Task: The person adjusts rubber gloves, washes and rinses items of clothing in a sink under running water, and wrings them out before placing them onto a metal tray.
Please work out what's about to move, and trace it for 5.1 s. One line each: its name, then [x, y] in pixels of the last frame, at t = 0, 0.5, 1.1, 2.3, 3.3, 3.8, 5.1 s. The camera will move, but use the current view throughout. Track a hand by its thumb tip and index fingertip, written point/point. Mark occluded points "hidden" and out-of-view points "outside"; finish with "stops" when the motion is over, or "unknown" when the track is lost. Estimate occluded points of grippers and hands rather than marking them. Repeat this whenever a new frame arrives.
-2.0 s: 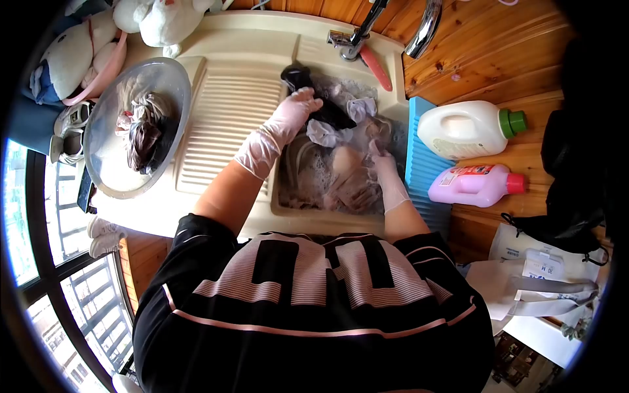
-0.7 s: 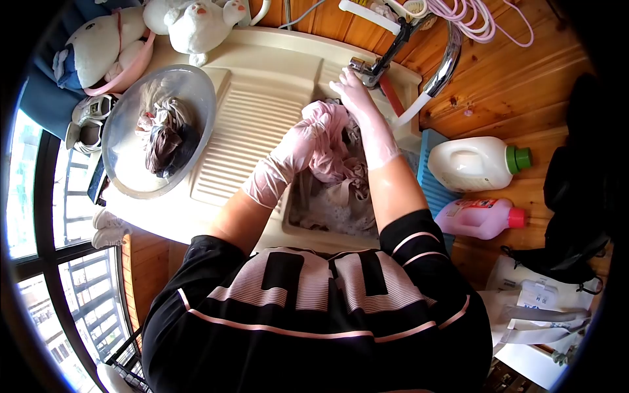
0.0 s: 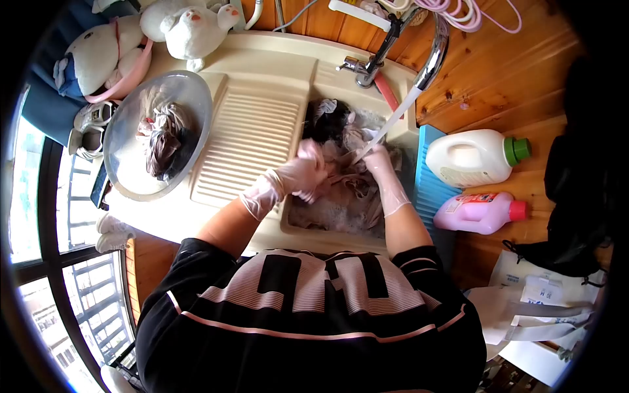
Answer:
pale taupe garment: [352, 172] [364, 139] [342, 125] [386, 128] [388, 131] [384, 125] [382, 149]
pink garment: [313, 169] [310, 190] stops
left hand: [323, 170]/[320, 166] [363, 148]/[358, 134] [354, 72]/[352, 67] [336, 111]/[335, 99] [376, 106]/[378, 107] [340, 119]/[336, 115] [345, 147]/[339, 147]
right hand: [356, 150]/[357, 145] [387, 111]/[383, 108] [384, 127]/[393, 117] [432, 106]/[426, 98] [405, 105]/[398, 85] [417, 122]/[418, 79] [430, 99]/[421, 88]

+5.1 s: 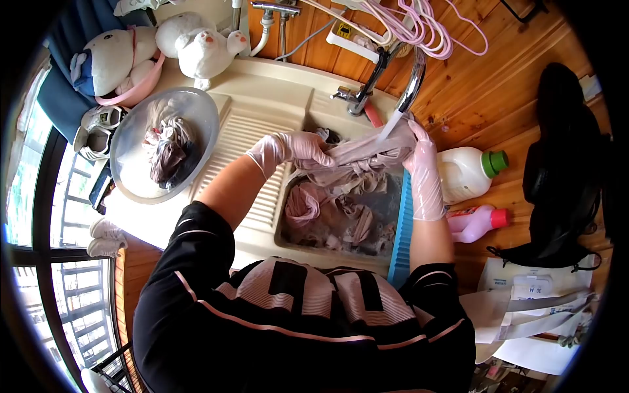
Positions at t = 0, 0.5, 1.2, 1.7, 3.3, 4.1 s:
pale taupe garment: [366, 153] [347, 145] [371, 149] [343, 143] [347, 145] [349, 163]
left hand: [336, 165]/[331, 166] [331, 117]/[333, 119] [326, 168]/[325, 168] [286, 98]/[298, 101] [331, 124]/[343, 125] [354, 149]/[367, 151]
right hand: [411, 121]/[404, 112] [370, 164]/[381, 145] [417, 130]/[401, 105] [398, 138]/[390, 127] [356, 178]/[361, 161] [352, 140]/[355, 145]

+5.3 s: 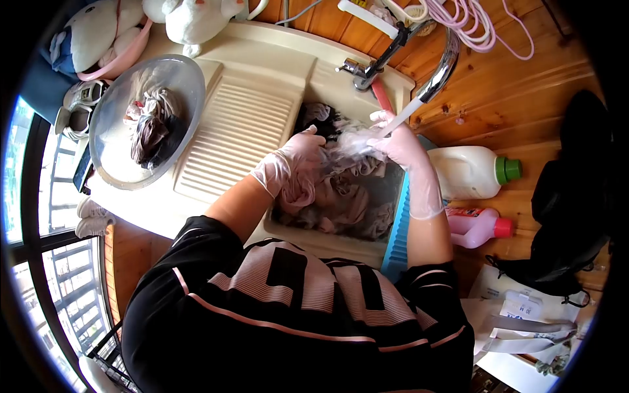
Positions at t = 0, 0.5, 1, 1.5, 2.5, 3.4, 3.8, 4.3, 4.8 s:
pale taupe garment: [352, 144] [382, 126] [369, 115] [368, 134] [348, 159] [214, 86] [138, 121] [127, 130] [127, 130]
beige-pink garment: [345, 203] [345, 203] [345, 203] [345, 203] [345, 203] [345, 203] [343, 205] [353, 176] [347, 180]
left hand: [318, 133]/[324, 144] [379, 154]/[368, 101] [366, 99]/[368, 99] [369, 165]/[375, 109] [362, 174]/[367, 173] [229, 122]/[228, 112] [167, 110]/[146, 95] [319, 168]/[322, 162] [305, 161]/[304, 157]
right hand: [371, 140]/[373, 117] [387, 124]/[391, 110] [375, 156]/[388, 135] [376, 135]/[371, 111] [346, 134]/[333, 112] [354, 173]/[354, 164] [352, 230]/[354, 225] [378, 145]/[374, 137] [298, 214]/[300, 208]

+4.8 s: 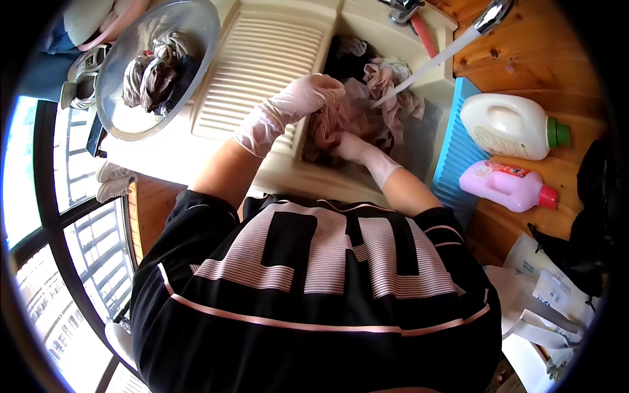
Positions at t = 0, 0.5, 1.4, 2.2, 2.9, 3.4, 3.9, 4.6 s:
pink garment: [336, 123] [348, 132] stops
dark mauve garment with pale trim: hidden [404, 61] [405, 71] [422, 59] [417, 48] [399, 71] [392, 71] [389, 80]
left hand: [341, 91]/[339, 89] [383, 61]/[383, 62] [328, 24]/[331, 19] [345, 3]/[360, 0] [405, 37]/[416, 34] [364, 44]/[374, 52] [389, 53]/[408, 59] [393, 74]/[404, 82]
right hand: [332, 153]/[333, 147] [423, 54]/[417, 47] [457, 72]/[457, 70] [487, 71]/[479, 38] [425, 86]/[434, 51] [410, 72]/[406, 60] [397, 55]/[402, 62] [401, 54]/[398, 67]

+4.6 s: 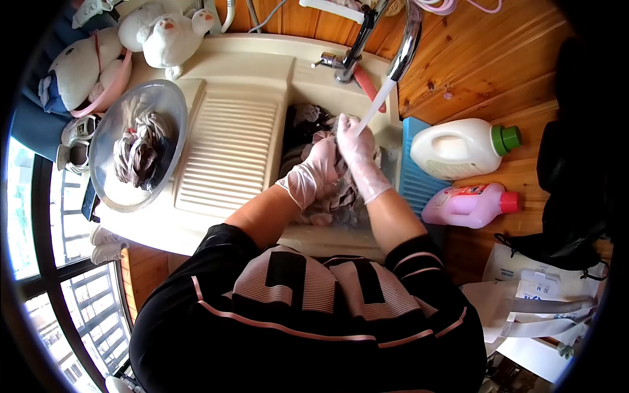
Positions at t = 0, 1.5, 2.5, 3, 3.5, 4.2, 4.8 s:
dark mauve garment with pale trim: [337, 140] [324, 138] [344, 136] [346, 116] [352, 126] [350, 138] [330, 162]
left hand: [340, 134]/[351, 139] [310, 130]/[324, 130] [352, 152]/[353, 126] [339, 101]/[345, 99] [356, 158]/[361, 125] [348, 126]/[362, 134] [343, 167]/[340, 171]
right hand: [343, 115]/[344, 126] [310, 136]/[321, 138] [348, 140]/[343, 132] [347, 146]/[356, 122] [356, 127]/[347, 108] [379, 135]/[355, 121] [309, 136]/[298, 129]

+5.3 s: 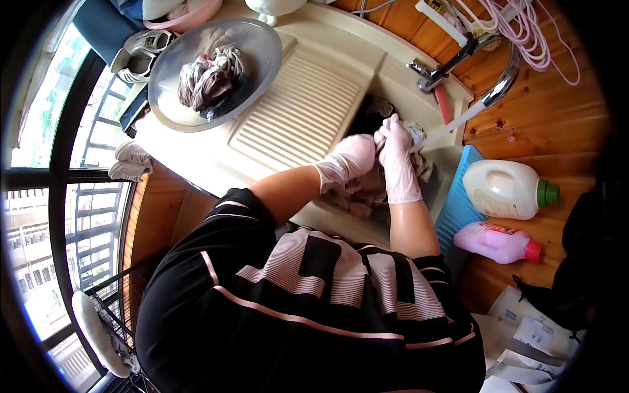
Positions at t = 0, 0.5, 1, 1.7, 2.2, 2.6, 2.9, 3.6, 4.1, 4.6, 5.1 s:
pink garment: hidden [359, 174] [397, 147] [416, 165] stops
dark mauve garment with pale trim: [378, 143] [219, 43] [209, 49] stops
pinkish-white garment: hidden hidden [376, 178] [374, 182] [413, 131] [428, 131] [427, 105] [429, 120] [425, 128] [417, 139] [414, 133]
left hand: [370, 158]/[367, 152] [243, 48]/[220, 34] [348, 118]/[344, 107] [349, 138]/[347, 132] [406, 149]/[404, 133] [421, 115]/[418, 116] [390, 59]/[404, 66] [422, 80]/[432, 89] [394, 107]/[402, 124] [407, 130]/[421, 135] [414, 129]/[423, 132]
right hand: [395, 112]/[389, 123] [351, 162]/[353, 145] [410, 139]/[411, 142] [375, 185]/[375, 181] [423, 124]/[413, 120] [453, 119]/[446, 114] [462, 126]/[457, 131] [390, 147]/[406, 113] [429, 139]/[434, 119] [415, 123]/[416, 127] [413, 121]/[413, 129]

